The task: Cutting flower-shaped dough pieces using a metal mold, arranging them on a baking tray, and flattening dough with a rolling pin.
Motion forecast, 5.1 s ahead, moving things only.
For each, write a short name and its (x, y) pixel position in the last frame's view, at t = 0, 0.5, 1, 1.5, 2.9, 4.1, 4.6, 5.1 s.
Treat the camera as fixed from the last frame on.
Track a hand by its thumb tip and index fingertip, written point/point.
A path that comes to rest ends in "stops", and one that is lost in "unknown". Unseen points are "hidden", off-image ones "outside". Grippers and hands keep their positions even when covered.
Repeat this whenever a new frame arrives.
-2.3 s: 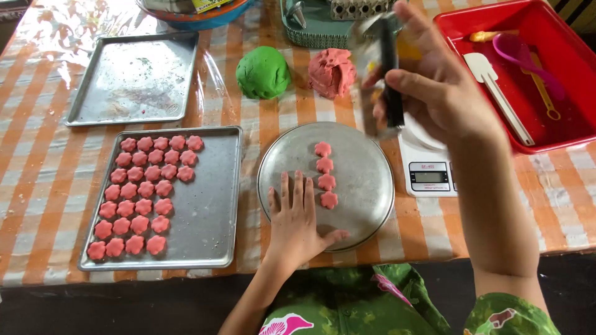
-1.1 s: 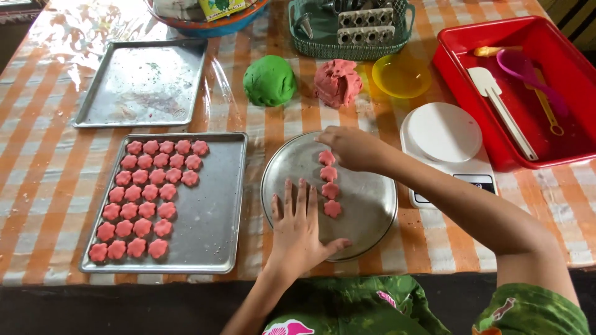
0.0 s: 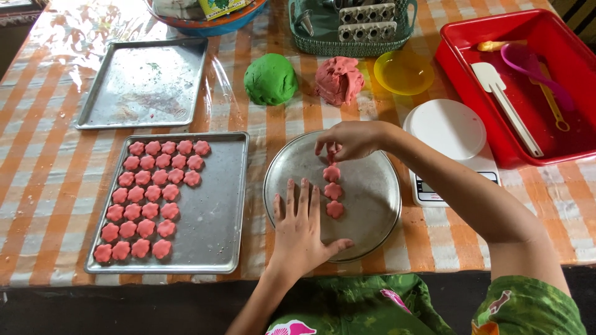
pink dough flower: (332, 153) (334, 196) (173, 181) (188, 193) stops
pink dough flower: (332, 173) (332, 173) (332, 173) (332, 173) (337, 175) (193, 199) (190, 213) (187, 213)
left hand: (353, 244)/(318, 189) (339, 220)/(333, 196) (182, 184)/(181, 179) (183, 194)/(181, 187) (327, 173)/(342, 172) (189, 207)/(187, 194) (185, 211)/(185, 203) (190, 217)/(181, 206)
right hand: (337, 157)/(317, 156) (339, 214)/(324, 185) (369, 205)/(363, 179) (366, 217)/(353, 203) (365, 190)/(357, 176) stops

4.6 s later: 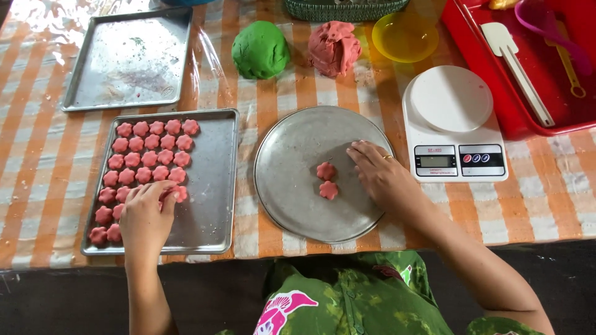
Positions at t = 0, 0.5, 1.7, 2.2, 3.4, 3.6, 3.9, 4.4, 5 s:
pink dough flower: (326, 171) (326, 171) hidden (326, 170) (177, 209) stops
left hand: (174, 191)/(174, 184) (180, 197)/(170, 187) (323, 181)/(331, 169) (327, 175)/(329, 170) (171, 211)/(173, 201) (172, 202)/(165, 189) (322, 200)/(324, 185) (329, 196)/(326, 189) (324, 200)/(326, 196)

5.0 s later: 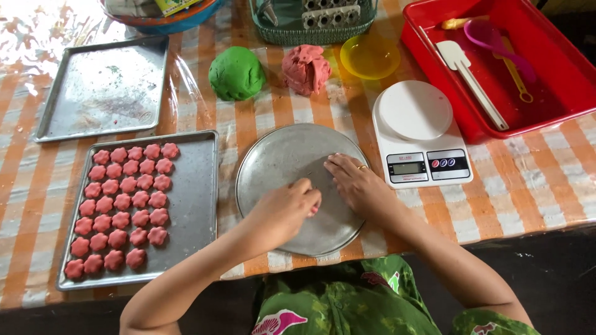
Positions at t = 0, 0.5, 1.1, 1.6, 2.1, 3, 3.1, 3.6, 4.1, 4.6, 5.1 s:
pink dough flower: (313, 208) (138, 245) (158, 258) (156, 256) stops
large pink dough lump: (306, 70) (306, 70) (306, 70) (306, 70) (306, 70) (308, 79) (297, 75) (301, 75) (304, 84) (305, 78) (314, 83)
left hand: (307, 214)/(309, 210) (132, 243)/(134, 230) (158, 261)/(154, 251) (168, 259)/(156, 253) (345, 95)/(326, 44) (311, 88)/(306, 65) (306, 84)/(301, 65) (296, 85)/(295, 55) (313, 102)/(307, 74) (288, 90)/(298, 62) (324, 95)/(313, 69)
right hand: (338, 182)/(329, 169) (336, 183)/(326, 164) (338, 183)/(326, 164) (337, 182)/(325, 163) (336, 186)/(329, 173) (333, 115)/(332, 84) (317, 117)/(304, 62) (303, 96)/(311, 70) (298, 110)/(305, 97) (311, 92)/(305, 73) (352, 90)/(341, 80)

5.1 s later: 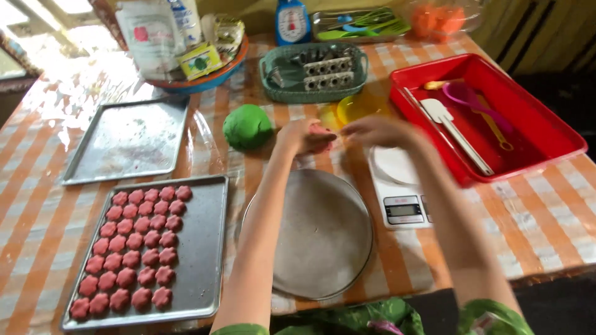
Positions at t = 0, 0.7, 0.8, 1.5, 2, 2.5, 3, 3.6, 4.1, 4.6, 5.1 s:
large pink dough lump: (319, 136) (306, 133) (307, 134) (307, 134) (306, 133) (313, 133) (314, 131) (317, 131) (320, 126) (316, 124) (314, 129)
white spatula: (454, 133) (460, 123) (471, 112) (314, 140) (300, 142) (315, 140) (305, 137) (308, 137) (310, 133) (305, 133) (311, 142)
left hand: (327, 145)/(317, 123) (311, 156)/(297, 127) (313, 151)/(297, 130) (307, 145)/(293, 131) (302, 138)/(294, 130) (307, 147)/(296, 133) (294, 131)/(294, 134) (297, 137)/(293, 133) (294, 132)/(294, 130) (298, 140)/(292, 137) (295, 138)/(289, 139)
right hand: (351, 141)/(341, 132) (459, 137)/(467, 147) (482, 134)/(484, 125) (331, 158)/(334, 140) (312, 158)/(314, 147) (330, 151)/(331, 145) (313, 148)/(313, 151) (308, 159)/(319, 143) (318, 144)/(320, 143) (300, 131)/(309, 141) (321, 145)/(320, 149)

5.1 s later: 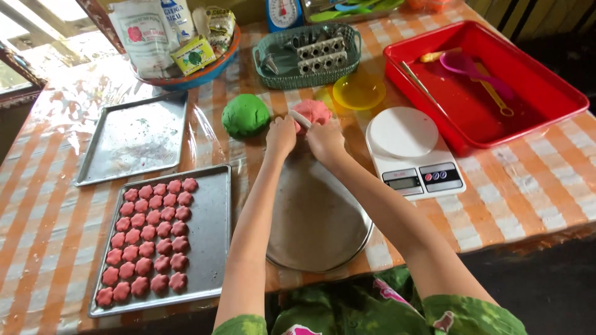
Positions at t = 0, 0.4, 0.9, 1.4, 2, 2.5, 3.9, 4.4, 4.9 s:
small pink dough portion: hidden hidden (278, 111) (331, 143) (313, 203) (311, 204) (371, 189) hidden hidden
white spatula: (309, 127) (312, 123) (418, 74) (455, 95) (447, 100) stops
left hand: (295, 125)/(289, 127) (292, 123)/(292, 127) (292, 110)/(284, 96) (343, 132)/(345, 134) (322, 203)/(317, 195) (320, 207)/(314, 194) (352, 226)/(342, 196) (324, 235)/(289, 200) (325, 236)/(288, 200)
right hand: (319, 129)/(320, 134) (310, 124)/(316, 127) (411, 98)/(399, 91) (451, 100)/(425, 94) (445, 190)/(427, 177) (454, 192)/(438, 173) (371, 171)/(361, 164) (287, 206)/(279, 189) (314, 197)/(296, 178)

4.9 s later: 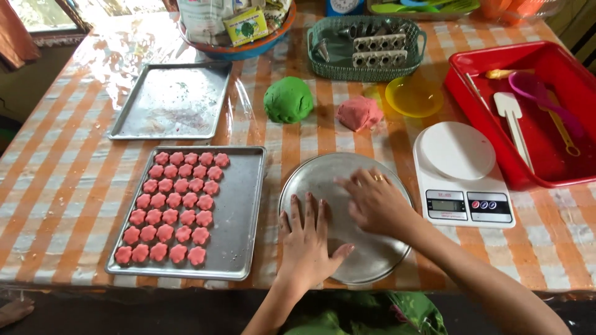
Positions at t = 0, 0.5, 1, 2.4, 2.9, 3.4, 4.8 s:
left hand: (353, 246)/(321, 200) (352, 246)/(321, 202) (353, 244)/(320, 198) (346, 241)/(318, 200) (348, 245)/(325, 195) (353, 246)/(324, 203) (345, 248)/(337, 206)
right hand: (351, 203)/(335, 179) (344, 223)/(336, 187) (323, 242)/(305, 195) (350, 208)/(340, 181) (305, 231)/(300, 191) (296, 190)/(297, 158) (290, 238)/(279, 196)

